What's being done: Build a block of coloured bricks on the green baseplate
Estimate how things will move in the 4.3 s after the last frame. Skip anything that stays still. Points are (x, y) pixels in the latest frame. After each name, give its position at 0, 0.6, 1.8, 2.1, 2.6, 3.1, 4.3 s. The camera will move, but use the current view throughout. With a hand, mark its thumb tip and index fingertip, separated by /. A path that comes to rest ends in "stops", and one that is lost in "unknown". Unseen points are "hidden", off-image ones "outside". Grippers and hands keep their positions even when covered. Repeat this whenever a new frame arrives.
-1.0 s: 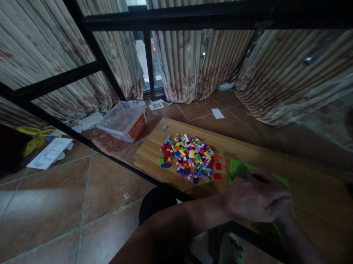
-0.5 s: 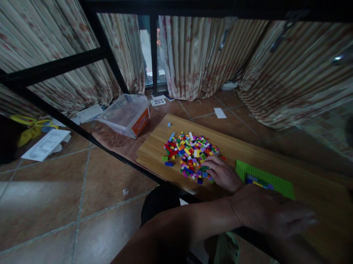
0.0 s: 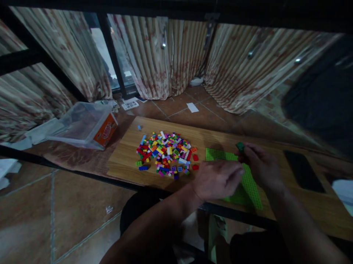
dark green brick: (240, 147) (231, 168) hidden hidden hidden hidden hidden
left hand: (242, 173)/(241, 172) (218, 166)/(220, 165) (221, 176)/(221, 172) (221, 176)/(220, 175) (218, 178)/(220, 172) (227, 185)/(226, 173) (221, 171)/(217, 167)
right hand: (244, 150)/(239, 147) (233, 168)/(231, 168) (227, 175)/(220, 166) (227, 175)/(221, 171) (228, 175)/(221, 168) (234, 172)/(224, 167) (228, 166)/(229, 167)

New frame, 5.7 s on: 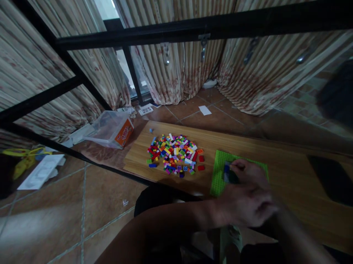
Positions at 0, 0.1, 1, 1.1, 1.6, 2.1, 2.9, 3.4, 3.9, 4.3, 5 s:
small lilac brick: (192, 172) (192, 172) (195, 170) (196, 170) (195, 171) (210, 168) (243, 159) (238, 175) hidden hidden hidden
left hand: (277, 210)/(267, 206) (298, 230)/(281, 222) (283, 213)/(276, 213) (282, 216)/(276, 216) (285, 220)/(271, 215) unknown
right hand: (231, 166)/(231, 168) (222, 165)/(222, 166) (196, 171)/(196, 173) stops

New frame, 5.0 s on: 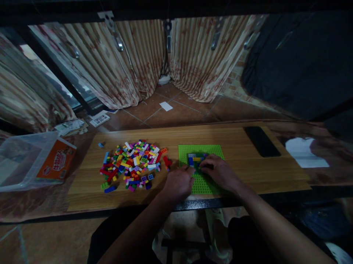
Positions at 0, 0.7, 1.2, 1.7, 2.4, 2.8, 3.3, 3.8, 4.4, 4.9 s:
left hand: (192, 179)/(193, 175) (194, 181)/(197, 170) (194, 179)/(197, 170) (197, 180)/(198, 173) (198, 185)/(199, 175) (198, 185)/(198, 176) (200, 187)/(199, 179) (213, 203)/(211, 202) (229, 206)/(218, 204) (215, 189)/(204, 194)
right hand: (202, 168)/(199, 169) (204, 166)/(202, 167) (203, 166)/(202, 166) (203, 166)/(202, 167) (203, 166)/(203, 167) (202, 166)/(203, 167) (202, 166)/(203, 167) (202, 173)/(197, 161) (191, 163)/(191, 157) (141, 165)/(140, 160)

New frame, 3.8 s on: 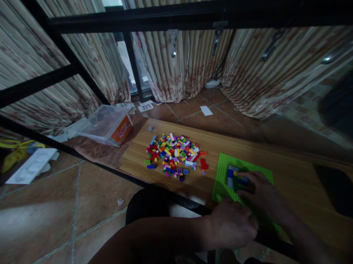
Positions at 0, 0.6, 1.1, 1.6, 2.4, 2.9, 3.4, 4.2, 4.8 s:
lime green square brick: hidden hidden hidden (218, 154) (254, 164) (217, 172) (209, 169) (198, 164) (198, 164)
left hand: (250, 227)/(246, 225) (283, 239)/(261, 231) (273, 214)/(249, 212) (253, 190)/(242, 196) (228, 163)/(228, 167) (250, 190)/(248, 191) (257, 194)/(253, 192) (258, 193)/(254, 193) (253, 190)/(254, 192)
right hand: (239, 190)/(237, 175) (233, 175)/(233, 169) (181, 156)/(180, 151) (217, 156)/(217, 150) (253, 170)/(253, 167) (226, 179)/(221, 170) unknown

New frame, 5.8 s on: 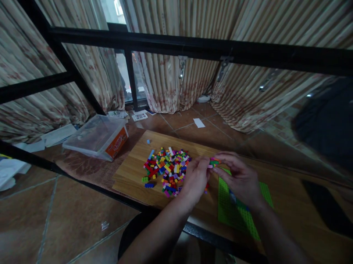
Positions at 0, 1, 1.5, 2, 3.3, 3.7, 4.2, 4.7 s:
clump of red, green and yellow bricks: (213, 163) (202, 168) (189, 165) (188, 170) hidden hidden (182, 169) (190, 171)
long white brick: hidden hidden hidden (186, 168) (145, 150) (152, 159) (159, 170) (166, 180)
left hand: (208, 156)/(211, 168) (193, 158)/(197, 164) (186, 161)/(192, 169) (180, 161)/(185, 165) (146, 145)/(148, 145) (164, 165)/(168, 168) (174, 161)/(176, 168) (190, 159)/(194, 169)

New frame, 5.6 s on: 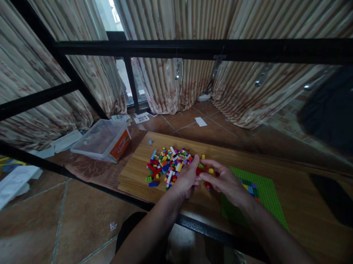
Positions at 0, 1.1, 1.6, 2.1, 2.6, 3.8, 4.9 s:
clump of red, green and yellow bricks: (205, 171) (209, 172) (212, 176) (211, 176) (210, 177) (212, 183) hidden
left hand: (200, 155)/(198, 172) (203, 158)/(204, 177) (205, 158)/(207, 177) (205, 159)/(208, 178) (204, 161)/(206, 178) (209, 167)/(208, 176) (209, 164)/(211, 173)
right hand: (200, 175)/(198, 164) (203, 174)/(200, 165) (207, 179)/(204, 168) (207, 180)/(204, 169) (206, 181)/(204, 170) (213, 171)/(204, 176) (214, 170)/(205, 166)

